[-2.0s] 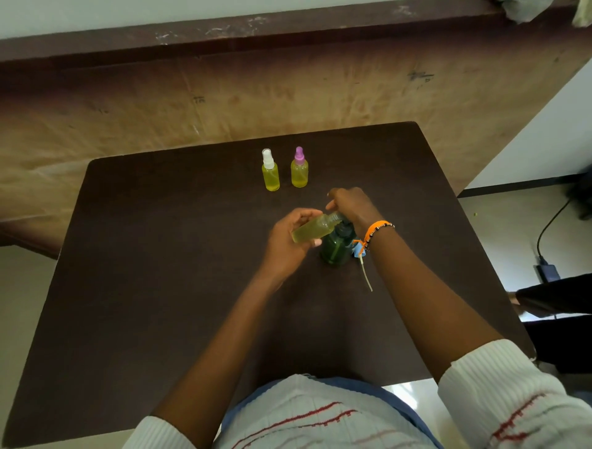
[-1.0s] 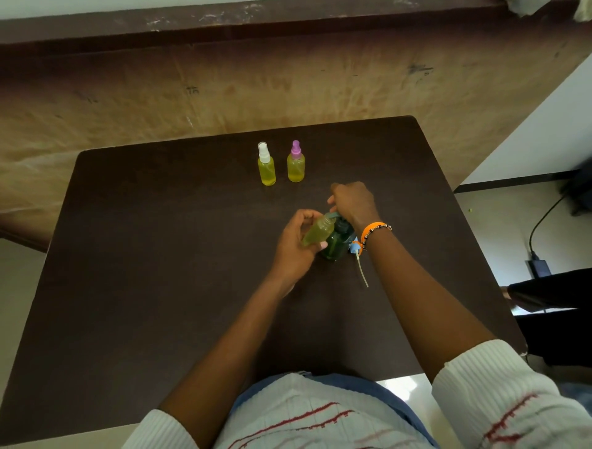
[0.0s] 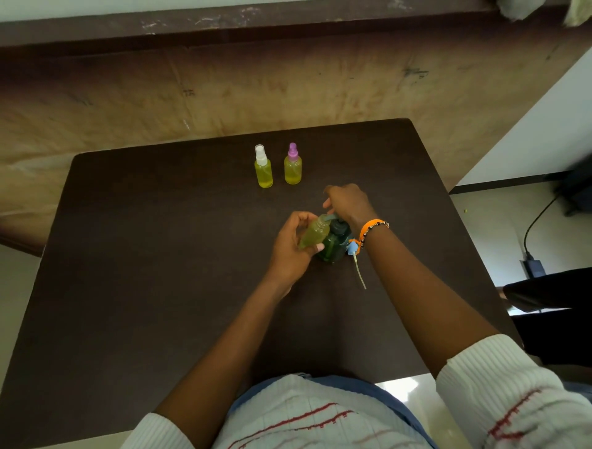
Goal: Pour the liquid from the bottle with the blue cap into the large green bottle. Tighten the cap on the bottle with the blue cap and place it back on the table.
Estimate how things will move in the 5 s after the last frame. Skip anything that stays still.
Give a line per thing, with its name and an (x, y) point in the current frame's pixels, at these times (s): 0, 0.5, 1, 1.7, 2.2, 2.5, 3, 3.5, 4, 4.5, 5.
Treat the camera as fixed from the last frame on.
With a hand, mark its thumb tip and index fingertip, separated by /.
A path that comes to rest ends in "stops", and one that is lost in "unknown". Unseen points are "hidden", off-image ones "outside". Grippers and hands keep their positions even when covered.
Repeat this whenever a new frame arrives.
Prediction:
small clear bottle of yellow liquid: (314, 232) (314, 234) (315, 232) (302, 233) (301, 224) (296, 217) (299, 203) (296, 205) (291, 202) (292, 207) (297, 206)
blue spray cap with dip tube: (352, 248) (352, 248) (352, 248) (352, 248) (354, 242) (365, 215) (369, 105) (325, 100) (298, 169) (296, 178) (300, 175)
left hand: (324, 246)/(319, 222) (324, 247)/(319, 222) (323, 246)/(320, 222) (311, 245)/(307, 221) (307, 233)/(304, 207) (303, 223)/(297, 198) (310, 215)/(302, 185) (307, 218)/(301, 186) (300, 213)/(294, 178) (301, 217)/(296, 182) (305, 216)/(299, 180)
right hand: (322, 188)/(319, 205) (326, 190)/(321, 206) (325, 192)/(321, 205) (351, 201)/(344, 204) (351, 242)/(353, 250) (361, 216)/(362, 217) (359, 114)/(368, 91) (322, 110)/(332, 82) (297, 175)/(286, 159) (296, 189)/(289, 148) (306, 186)/(294, 139)

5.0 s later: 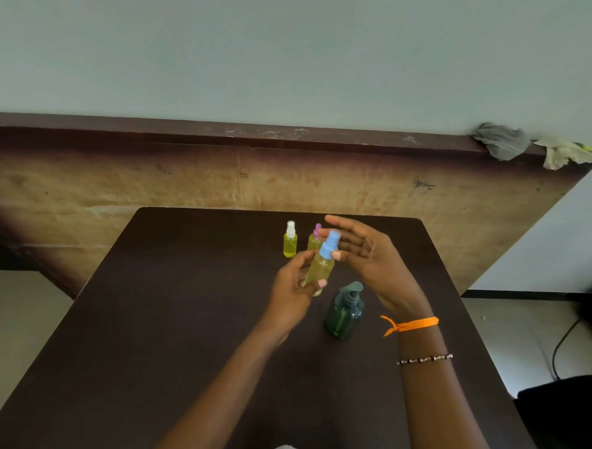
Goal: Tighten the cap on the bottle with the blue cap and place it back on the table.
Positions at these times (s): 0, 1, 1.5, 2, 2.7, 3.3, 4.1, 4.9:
small clear bottle of yellow liquid: (319, 272) (319, 271) (319, 270) (319, 269) (325, 289) (322, 286) (273, 258) (262, 244)
blue spray cap with dip tube: (329, 244) (331, 242) (330, 241) (327, 237) (339, 246) (326, 250) (277, 240) (264, 232)
left hand: (325, 282)/(324, 252) (324, 278)/(326, 247) (324, 276)/(325, 243) (324, 272)/(327, 241) (330, 277)/(348, 276) (327, 285)/(334, 271) (262, 280)/(258, 265) (246, 269)/(250, 260)
right hand: (329, 257)/(325, 220) (330, 254)/(327, 218) (333, 251)/(330, 217) (331, 247)/(320, 223) (337, 248)/(313, 239) (317, 253)/(310, 247) (278, 251)/(280, 240) (269, 240)/(268, 233)

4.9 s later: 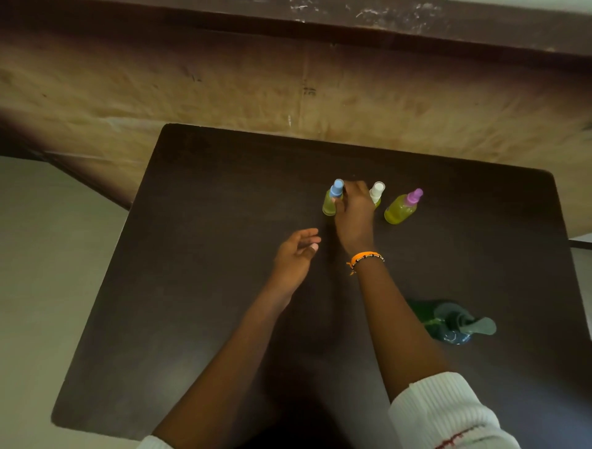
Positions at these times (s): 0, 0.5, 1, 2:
large green pump bottle: (443, 322) (443, 322) (443, 322) (441, 247)
left hand: (313, 245)/(317, 230) (335, 272)/(338, 257) (380, 307)/(385, 293) (358, 260)/(364, 243)
right hand: (342, 199)/(340, 188) (356, 279)/(357, 264) (408, 341)/(445, 325) (407, 250)/(452, 242)

